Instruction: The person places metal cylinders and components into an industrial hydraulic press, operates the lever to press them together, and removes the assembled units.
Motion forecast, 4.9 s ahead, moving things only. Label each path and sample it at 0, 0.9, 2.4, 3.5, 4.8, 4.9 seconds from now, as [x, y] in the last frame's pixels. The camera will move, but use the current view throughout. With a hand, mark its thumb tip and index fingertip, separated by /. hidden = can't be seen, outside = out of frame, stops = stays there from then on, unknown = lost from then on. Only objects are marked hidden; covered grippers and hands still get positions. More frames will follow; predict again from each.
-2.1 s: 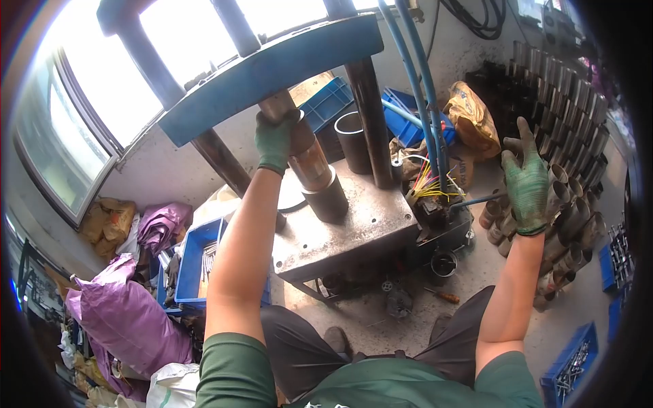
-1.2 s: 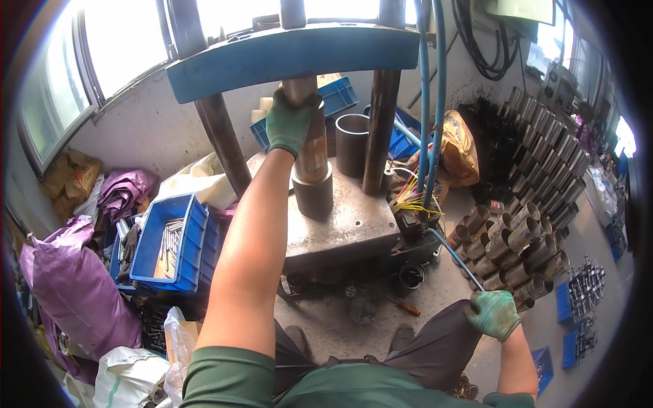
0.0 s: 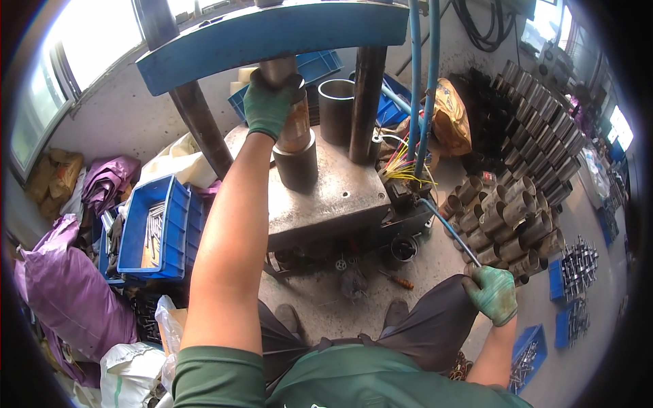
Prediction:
small narrow steel tube: [278, 72] [278, 84] [275, 91] [275, 96] hidden hidden
left hand: [302, 79]/[270, 77] [299, 92]/[270, 83] [297, 93]/[269, 78] [297, 96]/[276, 86] [292, 94]/[290, 85] [291, 94]/[288, 85]
right hand: [465, 282]/[475, 281] [465, 281]/[477, 282] [471, 274]/[480, 273] [475, 277]/[473, 268] stops

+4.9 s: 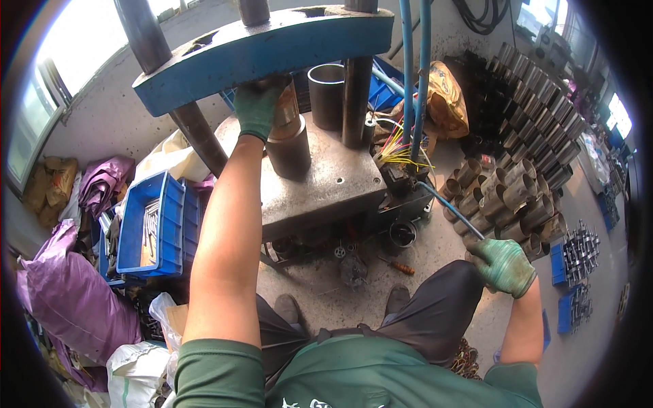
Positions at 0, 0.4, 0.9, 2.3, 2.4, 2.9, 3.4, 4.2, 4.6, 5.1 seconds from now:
blue press lever with metal knob: [454, 212] [463, 183] [451, 150] [460, 148] [459, 145] [459, 155] [457, 197] hidden hidden hidden
small narrow steel tube: hidden [266, 86] hidden [275, 86] [272, 86] [254, 74] [225, 182] [234, 186] stops
left hand: [281, 81]/[278, 72] [280, 82]/[277, 72] [283, 80]/[260, 69] [292, 86]/[282, 92] [295, 88]/[280, 96] [269, 92]/[244, 73] [250, 182]/[246, 182] [327, 183]/[322, 175] [329, 181]/[324, 174] [333, 182]/[328, 173]
right hand: [478, 262]/[474, 253] [500, 158]/[501, 150] [462, 69]/[476, 81] [469, 82]/[475, 83] [470, 83]/[476, 83] [477, 96]/[487, 99] [490, 207]/[492, 175] [275, 101]/[304, 51] [274, 95]/[298, 57] [273, 79]/[294, 60]

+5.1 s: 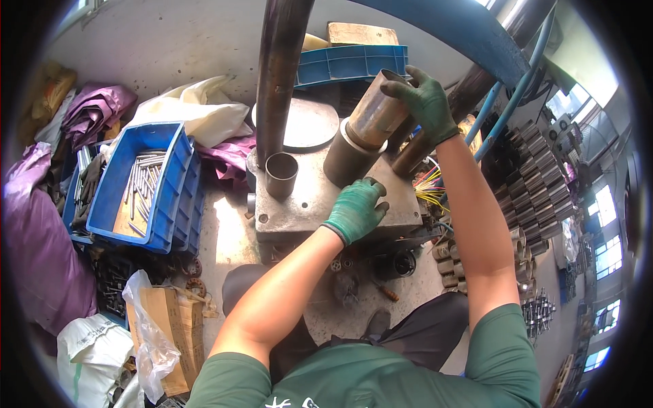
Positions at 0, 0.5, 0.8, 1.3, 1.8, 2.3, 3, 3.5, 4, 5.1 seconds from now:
steel motor shell with orange label: [380, 110] [417, 196] [429, 229] [413, 239] [410, 244] [423, 254] [456, 274] [511, 298] [510, 291] [523, 290]
left hand: [384, 206]/[380, 195] [402, 223]/[395, 196] [405, 257]/[403, 222] [411, 267]/[386, 217] [352, 218]/[372, 224] [381, 236]/[397, 233] [352, 210]/[353, 203] [324, 187]/[316, 181] [326, 185]/[315, 179] [324, 164]/[321, 155]
right hand: [386, 85]/[396, 72] [453, 185]/[421, 178] [449, 223]/[415, 212] [450, 232]/[416, 221] [454, 250]/[421, 231] [443, 257]/[423, 242] [460, 275]/[454, 264] [520, 301]/[518, 302] [521, 293]/[517, 296] [352, 146]/[356, 126]

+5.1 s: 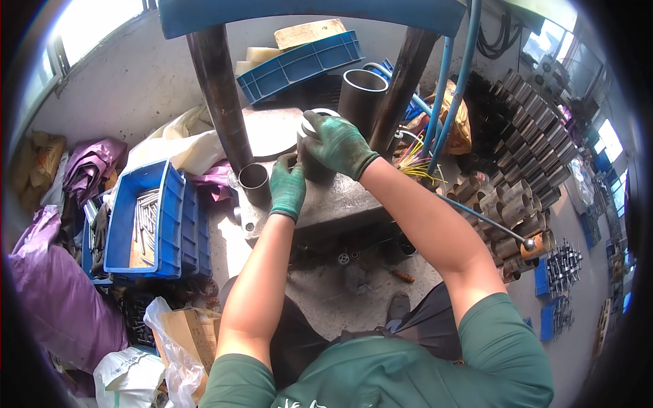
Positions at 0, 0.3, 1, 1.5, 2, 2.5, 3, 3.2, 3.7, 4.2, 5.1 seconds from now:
thick dark outer die sleeve: [318, 153] [315, 153] [362, 172] [365, 181] [367, 182] [360, 178] [326, 140] [314, 136] stops
thick steel inner sleeve: [316, 125] [323, 134] [352, 173] [358, 184] [337, 195] [286, 210] [287, 211] [289, 210] [345, 199] [357, 200] [369, 187]
copper-wound stator with wires: hidden hidden [322, 173] [334, 195] hidden hidden hidden hidden [313, 207] [322, 202] [305, 195]
left hand: [294, 165]/[291, 157] [291, 157]/[287, 149] [319, 176]/[310, 155] [345, 205]/[321, 171] [328, 192]/[311, 176] [250, 204]/[252, 196] [250, 204]/[253, 198] [251, 203]/[255, 197] [307, 198]/[309, 175] [310, 191]/[307, 178] [290, 186]/[284, 164]
right hand: [304, 141]/[305, 122] [323, 151]/[323, 125] [393, 169]/[391, 153] [397, 168]/[389, 168] [393, 171]/[383, 169] [379, 172]/[375, 166] [340, 158]/[336, 138] [337, 169]/[337, 148] [365, 187]/[351, 186] [378, 189]/[367, 188] [392, 180]/[382, 177]

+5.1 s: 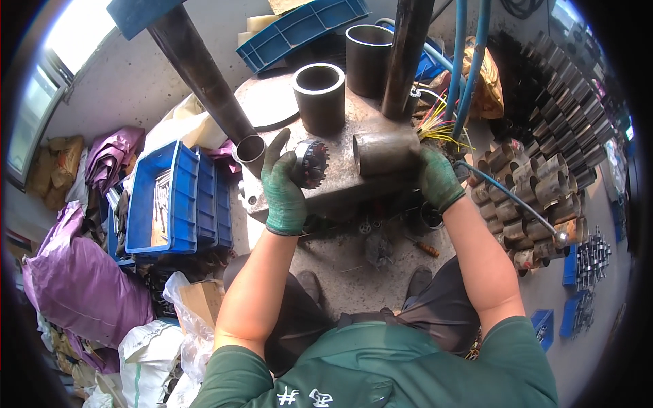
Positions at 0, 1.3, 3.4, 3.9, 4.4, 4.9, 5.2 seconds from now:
thick steel inner sleeve: [388, 153] [400, 126] stops
copper-wound stator with wires: [310, 164] [371, 220] [522, 322] [477, 405] outside outside outside
left hand: [291, 155]/[288, 131] [368, 242]/[389, 208] [357, 240]/[371, 228] [345, 247]/[352, 242] [312, 239]/[318, 236] [306, 236]/[316, 232] [309, 240]/[313, 238]
right hand: [414, 146]/[404, 142] [383, 208]/[368, 219] [521, 317]/[523, 320] [481, 407]/outside outside outside outside

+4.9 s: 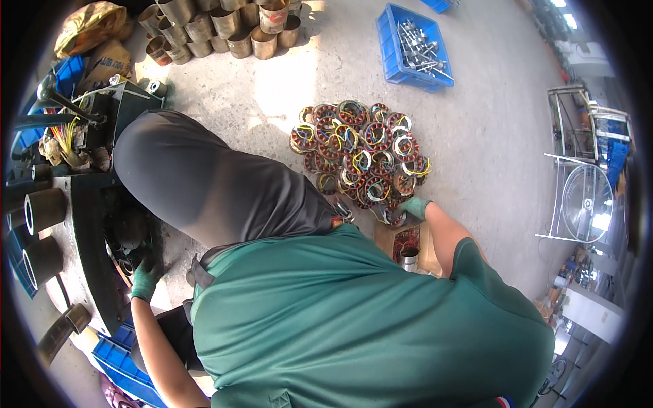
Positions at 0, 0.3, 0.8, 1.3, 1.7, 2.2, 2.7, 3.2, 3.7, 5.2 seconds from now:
copper-wound stator with wires: [396, 214] [417, 206] [418, 208] hidden hidden hidden hidden hidden hidden hidden
left hand: [158, 268]/[156, 257] [157, 270]/[157, 265] [156, 271]/[155, 264] [148, 246]/[142, 234] [116, 352]/[113, 350] outside [378, 391]/[381, 391] [366, 390]/[367, 394] outside outside
right hand: [396, 215]/[397, 216] [415, 205]/[417, 209] [421, 193]/[419, 196] [450, 131]/[451, 128] [242, 22]/[239, 24] [133, 170]/[134, 167] [131, 150]/[134, 148] [133, 139]/[135, 137] [140, 129]/[143, 128] [107, 283]/[102, 282]

